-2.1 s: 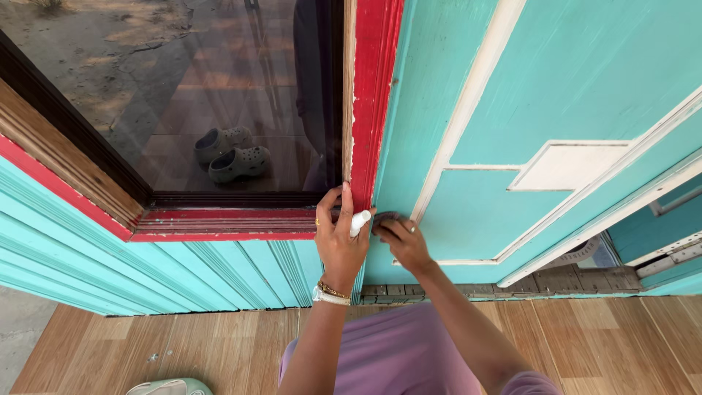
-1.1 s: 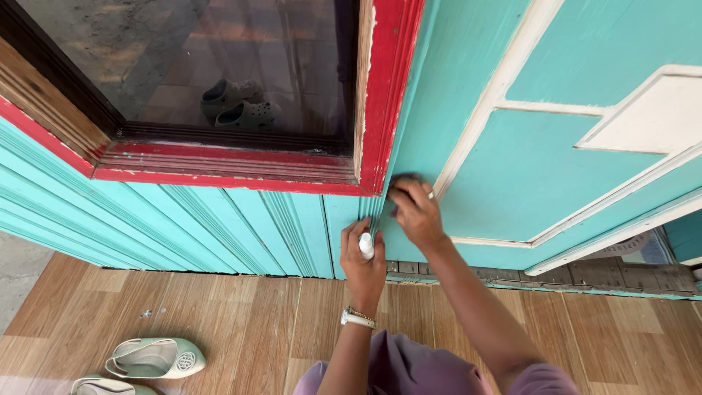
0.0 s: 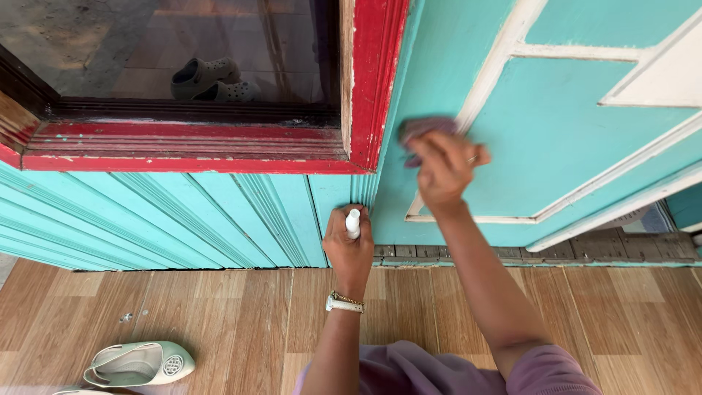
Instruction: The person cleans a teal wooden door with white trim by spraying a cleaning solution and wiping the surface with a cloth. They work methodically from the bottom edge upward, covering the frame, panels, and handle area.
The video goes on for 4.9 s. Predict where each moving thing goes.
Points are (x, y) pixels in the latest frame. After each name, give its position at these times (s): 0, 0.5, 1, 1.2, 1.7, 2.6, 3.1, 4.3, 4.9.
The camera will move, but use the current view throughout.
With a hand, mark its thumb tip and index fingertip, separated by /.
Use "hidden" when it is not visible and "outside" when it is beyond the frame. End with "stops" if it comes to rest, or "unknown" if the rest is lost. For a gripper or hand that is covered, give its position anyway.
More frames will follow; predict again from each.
small white spray bottle: (353, 224) (358, 226) (359, 219) (361, 220) (360, 219) (359, 213) (363, 214) stops
purple-grey cleaning cloth: (426, 134) (440, 127) (446, 139) (418, 181) (422, 174) (400, 194) (391, 217) (407, 205) (385, 238)
left hand: (363, 211)/(359, 214) (367, 214)/(364, 215) (370, 208)/(365, 209) (371, 209)/(368, 208) (370, 209)/(367, 207) (369, 205)/(364, 206) (373, 206)/(367, 209) stops
right hand: (428, 152)/(414, 147) (440, 156)/(428, 148) (447, 159)/(436, 154) (421, 194)/(408, 190) (426, 189)/(413, 184) (391, 210)/(389, 201) (387, 229)/(381, 223) (404, 215)/(396, 209) (381, 252)/(380, 251)

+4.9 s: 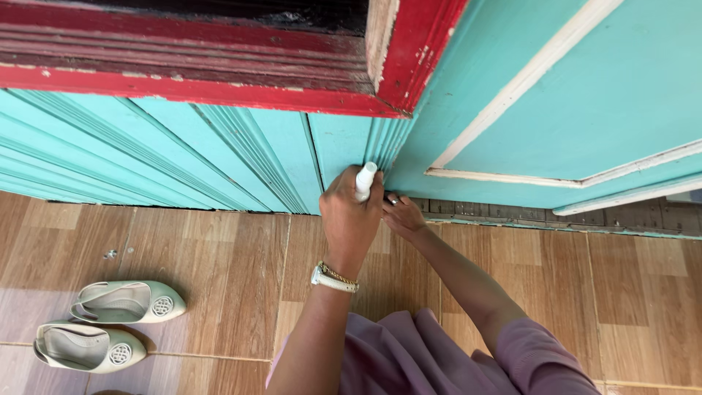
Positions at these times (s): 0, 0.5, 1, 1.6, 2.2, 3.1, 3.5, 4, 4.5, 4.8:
small white spray bottle: (365, 181) (366, 181) (364, 184) (373, 188) (378, 188) (371, 190) (375, 187) (377, 186) (379, 184) (383, 200)
purple-grey cleaning cloth: (391, 199) (411, 203) (441, 220) (422, 204) (398, 205) (395, 204) (397, 198) (407, 188) (417, 185) (490, 201)
left hand: (378, 173)/(365, 185) (377, 176)/(367, 185) (376, 179)/(367, 189) (386, 182)/(377, 192) (391, 182)/(382, 193) (385, 182)/(377, 192) (389, 180)/(381, 188) (392, 179)/(381, 192) (393, 179)/(384, 188) (399, 201)/(400, 195)
right hand: (384, 213)/(384, 212) (412, 214)/(402, 203) (455, 216)/(446, 205) (421, 200)/(426, 194) (402, 198)/(400, 196) (400, 191)/(402, 192) (403, 183)/(398, 182) (424, 185)/(409, 181) (427, 182)/(419, 181) (497, 199)/(500, 189)

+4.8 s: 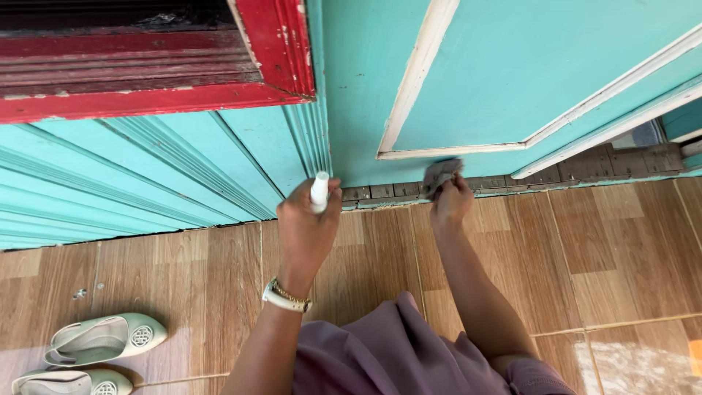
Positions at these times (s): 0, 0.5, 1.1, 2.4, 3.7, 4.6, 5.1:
small white spray bottle: (319, 192) (362, 218) (362, 218) (361, 218) (364, 221) (362, 226) (325, 232)
purple-grey cleaning cloth: (441, 177) (407, 182) (446, 178) (405, 189) (410, 194) (389, 189) (456, 178)
left hand: (335, 190)/(335, 184) (371, 222)/(366, 201) (358, 230)/(348, 190) (361, 229)/(350, 194) (366, 227)/(353, 194) (363, 233)/(353, 200) (329, 241)/(319, 204)
right hand: (447, 174)/(448, 163) (411, 176)/(414, 175) (446, 175)/(454, 173) (415, 181)/(423, 182) (416, 191)/(418, 182) (402, 184)/(415, 181) (453, 172)/(464, 175)

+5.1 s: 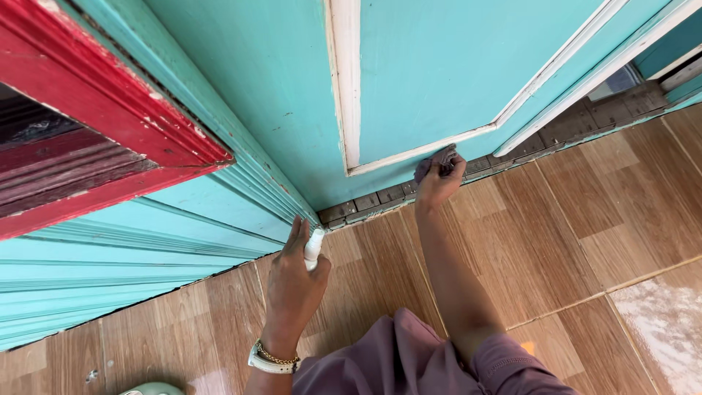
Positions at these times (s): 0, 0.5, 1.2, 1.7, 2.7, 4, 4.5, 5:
small white spray bottle: (313, 248) (337, 239) (365, 235) (367, 237) (371, 242) (339, 254) (334, 259) (345, 261)
purple-grey cleaning cloth: (435, 165) (462, 162) (408, 181) (418, 181) (394, 195) (419, 197) (434, 185) (438, 183)
left hand: (318, 256)/(302, 224) (341, 249)/(326, 215) (369, 246)/(353, 213) (371, 245)/(356, 213) (375, 252)/(361, 217) (346, 262)/(334, 226) (341, 268)/(330, 231) (353, 270)/(340, 230)
right hand: (432, 160)/(442, 159) (456, 158)/(466, 152) (408, 183)/(429, 163) (422, 187)/(444, 170) (405, 191)/(418, 178) (409, 198)/(412, 196) (428, 191)/(435, 182) (436, 178)/(450, 168)

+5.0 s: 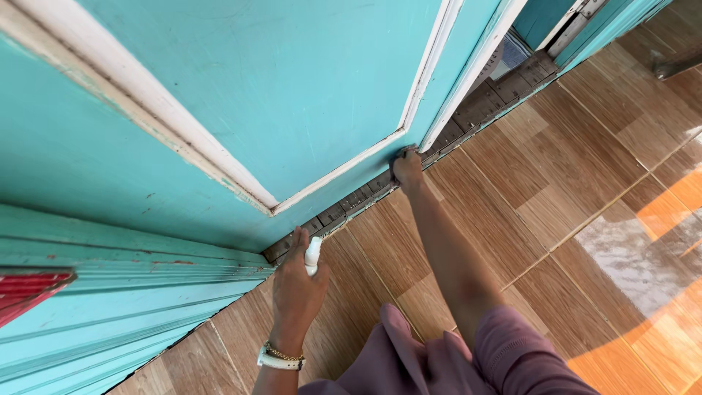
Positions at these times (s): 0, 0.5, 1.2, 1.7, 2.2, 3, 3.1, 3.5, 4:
small white spray bottle: (313, 255) (345, 223) (344, 242) (371, 218) (376, 212) (379, 206) stops
purple-grey cleaning cloth: (400, 159) (396, 158) (420, 139) (428, 134) (428, 146) (420, 170) (421, 166) (428, 157) (417, 158)
left hand: (320, 261)/(302, 229) (352, 230)/(335, 203) (350, 243)/(341, 210) (367, 225)/(364, 190) (368, 218)/(369, 180) (373, 210)/(373, 170) stops
right hand: (395, 156)/(408, 143) (400, 153)/(394, 150) (414, 152)/(433, 122) (417, 161)/(436, 126) (424, 164)/(440, 135) (418, 175)/(431, 146) (418, 176)/(433, 149) (423, 169)/(437, 141) (412, 175)/(428, 148)

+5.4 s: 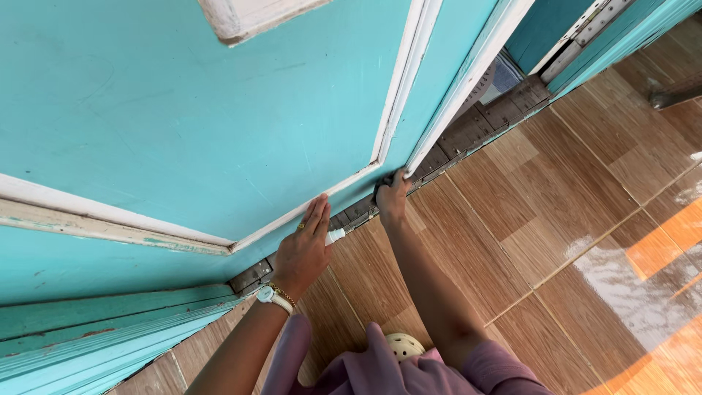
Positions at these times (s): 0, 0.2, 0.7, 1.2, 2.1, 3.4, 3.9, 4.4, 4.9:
small white spray bottle: (335, 236) (336, 238) (334, 241) (337, 239) (334, 240) (331, 235) (365, 233) (359, 241) (364, 239)
purple-grey cleaning cloth: (382, 188) (397, 164) (401, 147) (409, 128) (409, 138) (432, 105) (433, 116) (437, 105) (426, 83)
left hand: (325, 239)/(326, 206) (326, 239)/(325, 206) (325, 241)/(324, 210) (323, 235)/(323, 208) (318, 237)/(319, 210) (320, 240)/(317, 211) (342, 244)/(346, 215) (340, 251)/(343, 211) (341, 246)/(346, 208)
right hand: (382, 192)/(403, 168) (388, 192)/(407, 158) (391, 170)/(403, 143) (401, 161)/(402, 130) (400, 148)/(415, 126) (422, 137)/(435, 99) (425, 154)/(433, 115) (430, 148)/(436, 109) (416, 139)/(415, 103)

